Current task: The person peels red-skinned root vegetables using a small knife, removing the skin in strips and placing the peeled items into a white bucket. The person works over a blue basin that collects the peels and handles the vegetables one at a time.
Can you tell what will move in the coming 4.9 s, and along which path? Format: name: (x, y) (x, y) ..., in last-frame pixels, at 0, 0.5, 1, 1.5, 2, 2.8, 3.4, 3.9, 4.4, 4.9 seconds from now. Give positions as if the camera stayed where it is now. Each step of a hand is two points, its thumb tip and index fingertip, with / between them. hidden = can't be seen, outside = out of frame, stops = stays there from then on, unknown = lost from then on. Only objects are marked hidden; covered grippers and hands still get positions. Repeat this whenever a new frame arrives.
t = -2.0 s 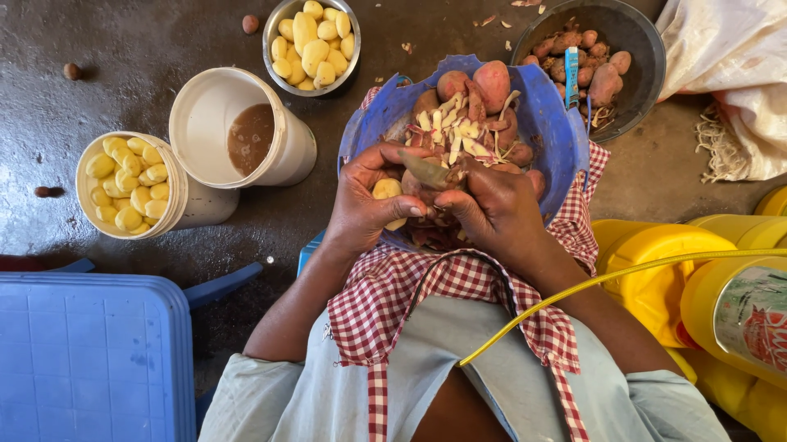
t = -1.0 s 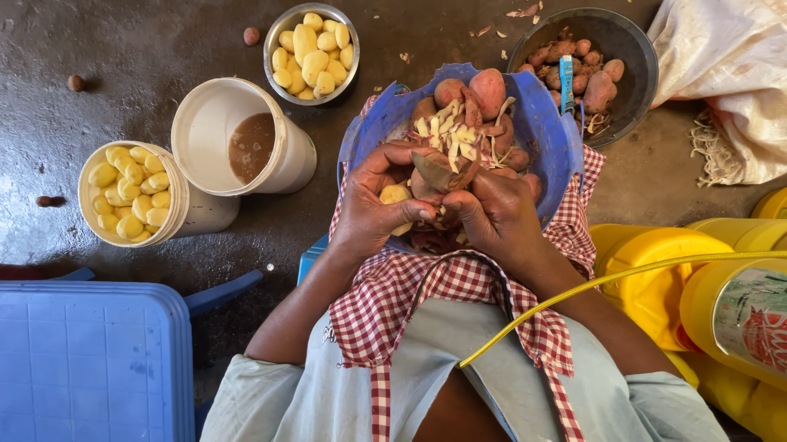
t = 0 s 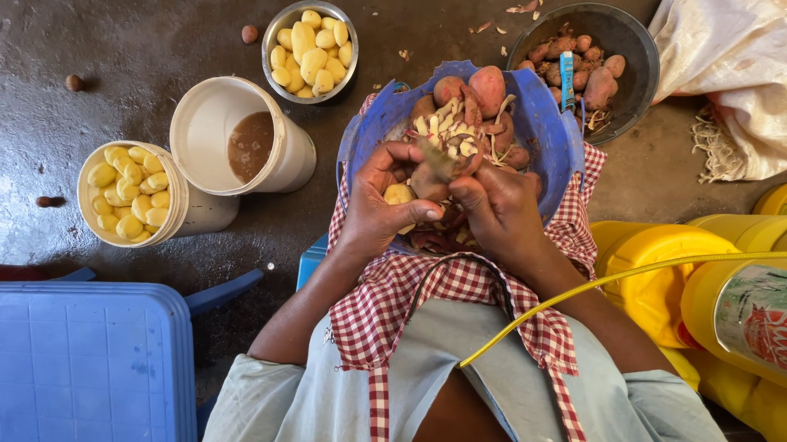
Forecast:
small knife with red handle: (441, 165) (437, 171) (422, 184) (456, 160) (436, 185) (418, 187) (434, 176) (421, 181) stops
small peeled yellow potato: (398, 198) (393, 197) (396, 198) (397, 214) (387, 212) (385, 205) (383, 215) (382, 212) (380, 205) (383, 204)
small round potato: (429, 182) (425, 186) (426, 168) (429, 192) (421, 214) (420, 185) (414, 212) (412, 205) (412, 192) (411, 185)
left hand: (439, 212)/(422, 152) (433, 214)/(427, 153) (442, 204)/(418, 144) (415, 219)/(431, 161) (408, 241)/(430, 181) (412, 218)/(417, 156) (403, 239)/(427, 175) (404, 233)/(419, 171) (409, 221)/(412, 160) (416, 217)/(408, 158)
right hand: (456, 183)/(453, 177) (443, 195)/(448, 195) (441, 190)/(452, 191) (463, 184)/(464, 203) (443, 225)/(449, 208) (422, 214)/(445, 202) (437, 221)/(440, 213) (431, 210)/(458, 214) (425, 211)/(453, 199) (421, 215)/(451, 204)

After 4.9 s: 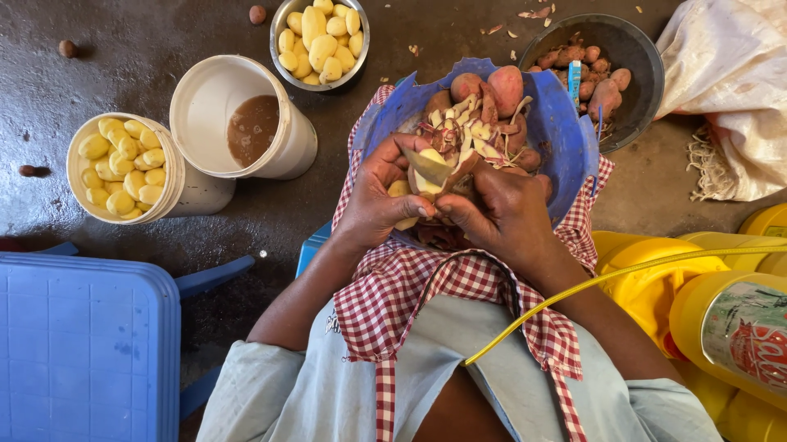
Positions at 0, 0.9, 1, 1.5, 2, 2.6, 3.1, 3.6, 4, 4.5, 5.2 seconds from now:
small knife with red handle: (435, 172) (457, 168) (453, 168) (441, 174) (435, 185) (453, 168) (439, 171) (446, 163) (435, 177) (481, 141) (453, 166)
small round potato: (429, 174) (436, 196) (434, 197) (427, 194) (430, 178) (432, 187) (426, 173) (429, 175) (430, 173) (424, 173) (439, 191)
left hand: (434, 207)/(427, 148) (432, 228)/(448, 162) (435, 228)/(448, 160) (427, 226)/(434, 164) (437, 215)/(430, 150) (434, 222)/(437, 155) (440, 208)/(415, 151) (434, 194)/(415, 140) (436, 199)/(424, 146) (433, 192)/(425, 135) (430, 208)/(439, 176)
right hand: (439, 205)/(469, 196) (452, 218)/(455, 197) (447, 219)/(454, 200) (445, 209)/(459, 204) (443, 206)/(459, 203) (444, 213)/(452, 194) (442, 197)/(455, 197) (440, 190)/(475, 188) (444, 198)/(477, 199) (492, 153)/(491, 179) (448, 210)/(471, 184)

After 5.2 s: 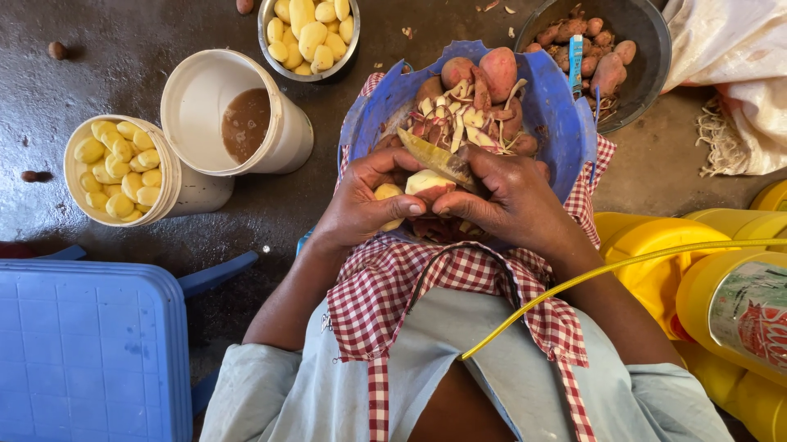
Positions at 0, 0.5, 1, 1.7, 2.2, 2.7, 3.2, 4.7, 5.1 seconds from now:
small knife with red handle: (443, 162) (431, 177) (432, 161) (427, 160) (420, 177) (444, 153) (431, 175) (436, 163) (426, 178)
small round potato: (429, 188) (423, 184) (427, 168) (421, 177) (424, 167) (425, 187) (420, 203) (416, 187) (417, 194)
left hand: (420, 206)/(429, 173) (411, 201)/(427, 161) (422, 190)/(422, 147) (429, 212)/(423, 144) (434, 208)/(420, 144) (432, 216)/(429, 156) (424, 220)/(427, 180) (424, 219)/(415, 157) (428, 221)/(420, 168)
right hand: (438, 208)/(462, 179) (429, 206)/(455, 194) (432, 183)/(461, 175) (432, 190)/(458, 190) (429, 193)/(462, 186) (450, 187)/(460, 192) (430, 218)/(446, 199) (444, 190)/(462, 200) (424, 210)/(457, 195)

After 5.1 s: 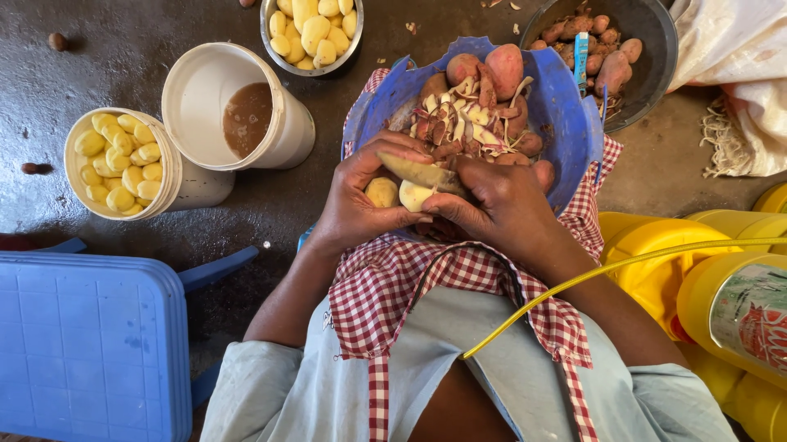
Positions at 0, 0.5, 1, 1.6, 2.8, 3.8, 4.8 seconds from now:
small knife with red handle: (429, 176) (438, 156) (431, 177) (419, 180) (431, 181) (451, 150) (557, 146)
small round potato: (419, 192) (420, 191) (416, 203) (415, 181) (415, 205) (410, 168) hidden
left hand: (431, 218)/(422, 165) (415, 225)/(420, 159) (408, 237)/(420, 173) (415, 218)/(416, 156) (406, 236)/(428, 175) (419, 202)/(406, 136) (325, 53)/(313, 39)
right hand: (427, 207)/(459, 193) (447, 194)/(465, 193) (439, 214)/(449, 206) (429, 205)/(464, 198) (440, 218)/(461, 213) (479, 146)/(462, 176) (601, 117)/(550, 166)

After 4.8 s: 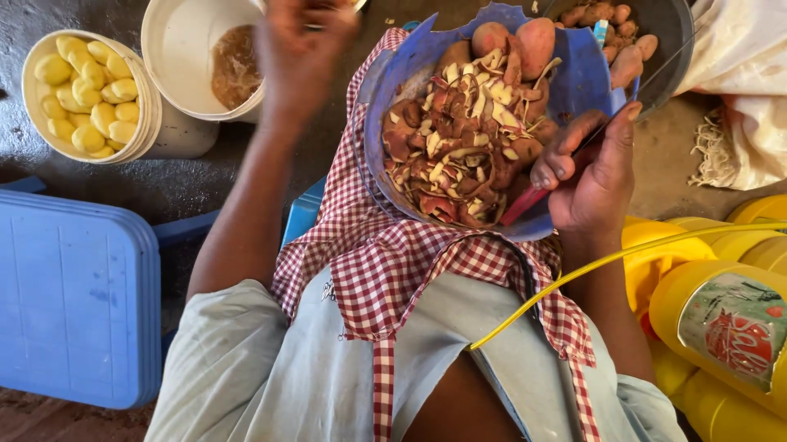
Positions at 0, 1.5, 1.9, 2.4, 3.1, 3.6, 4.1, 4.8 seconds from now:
small knife with red handle: (588, 140) (593, 147) (562, 111) (568, 103) (491, 112) (478, 118) (464, 137) (493, 111)
left hand: (353, 5)/outside (411, 175)/(426, 124) (404, 138)/(417, 101) (453, 124)/(463, 60) (459, 172)/(456, 89) (459, 170)/(442, 84) (448, 169)/(447, 88) (451, 161)/(452, 92)
right hand: (640, 114)/(577, 160) (638, 117)/(573, 160) (569, 121)/(525, 145) (561, 126)/(547, 126) (463, 169)/(495, 139) (468, 159)/(474, 158) (459, 169)/(473, 175) (493, 135)/(488, 149)

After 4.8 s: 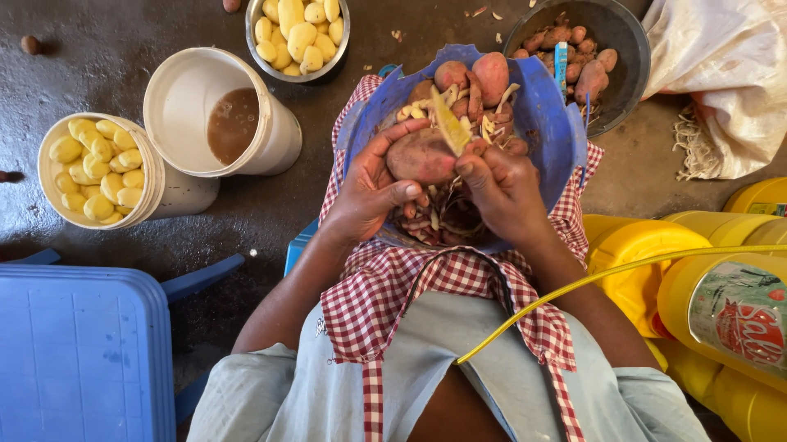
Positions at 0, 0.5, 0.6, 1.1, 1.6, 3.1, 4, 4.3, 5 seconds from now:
small knife with red handle: (456, 135) (446, 135) (436, 138) (455, 133) (438, 141) (423, 155) (421, 150) (412, 153) (413, 153)
large oblong red potato: (422, 157) (421, 157) (421, 156) (424, 171) (424, 164) (410, 149) (411, 154) (413, 150) (402, 184)
left hand: (420, 187)/(417, 122) (426, 186)/(411, 132) (424, 184)/(408, 134) (393, 194)/(430, 131) (400, 205)/(416, 121) (411, 184)/(400, 115) (417, 182)/(408, 130) (413, 171)/(401, 135) (406, 134)/(414, 126)
right hand: (458, 158)/(458, 170) (437, 177)/(467, 158) (431, 174)/(465, 168) (460, 152)/(455, 180) (443, 188)/(451, 177) (433, 177)/(454, 180) (425, 178)/(450, 168) (425, 174)/(447, 166) (416, 200)/(437, 178)

